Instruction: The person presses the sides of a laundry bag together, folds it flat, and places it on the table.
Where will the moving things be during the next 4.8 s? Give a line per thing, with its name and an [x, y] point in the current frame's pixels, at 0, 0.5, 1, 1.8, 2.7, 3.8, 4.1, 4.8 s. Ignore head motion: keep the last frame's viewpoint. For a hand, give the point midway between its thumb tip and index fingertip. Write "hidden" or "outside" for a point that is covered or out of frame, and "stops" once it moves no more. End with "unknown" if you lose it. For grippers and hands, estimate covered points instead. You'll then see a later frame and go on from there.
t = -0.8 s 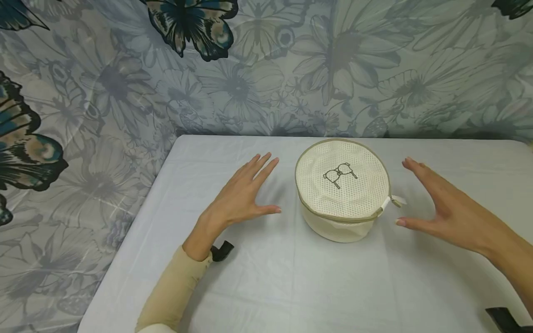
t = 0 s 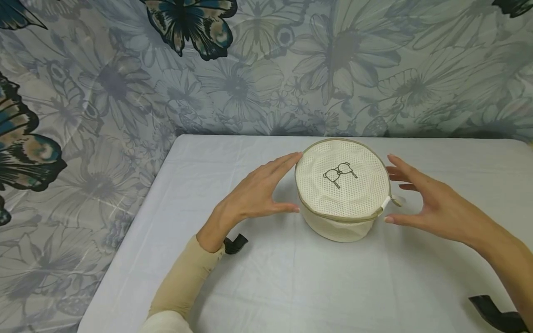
round cream mesh laundry bag: [342, 188] [342, 189] [340, 189] [340, 192] [337, 193] [339, 197] stops
left hand: [309, 183] [313, 185] [315, 186] [318, 185] [318, 188] [321, 191] stops
right hand: [397, 192] [386, 192] [383, 191] [380, 194] [376, 194] stops

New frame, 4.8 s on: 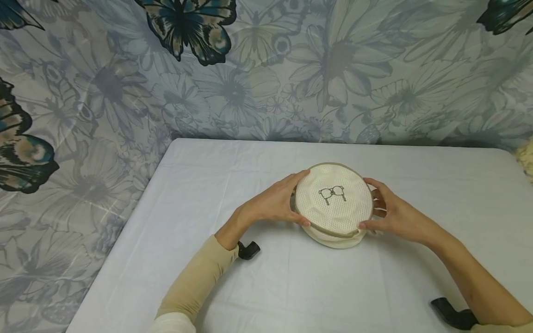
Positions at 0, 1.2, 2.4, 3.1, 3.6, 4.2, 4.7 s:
round cream mesh laundry bag: [334, 204] [332, 212] [331, 212] [329, 215] stops
left hand: [317, 197] [315, 204] [324, 209] [329, 215] stops
right hand: [368, 201] [370, 203] [355, 206] [345, 217] [343, 220] stops

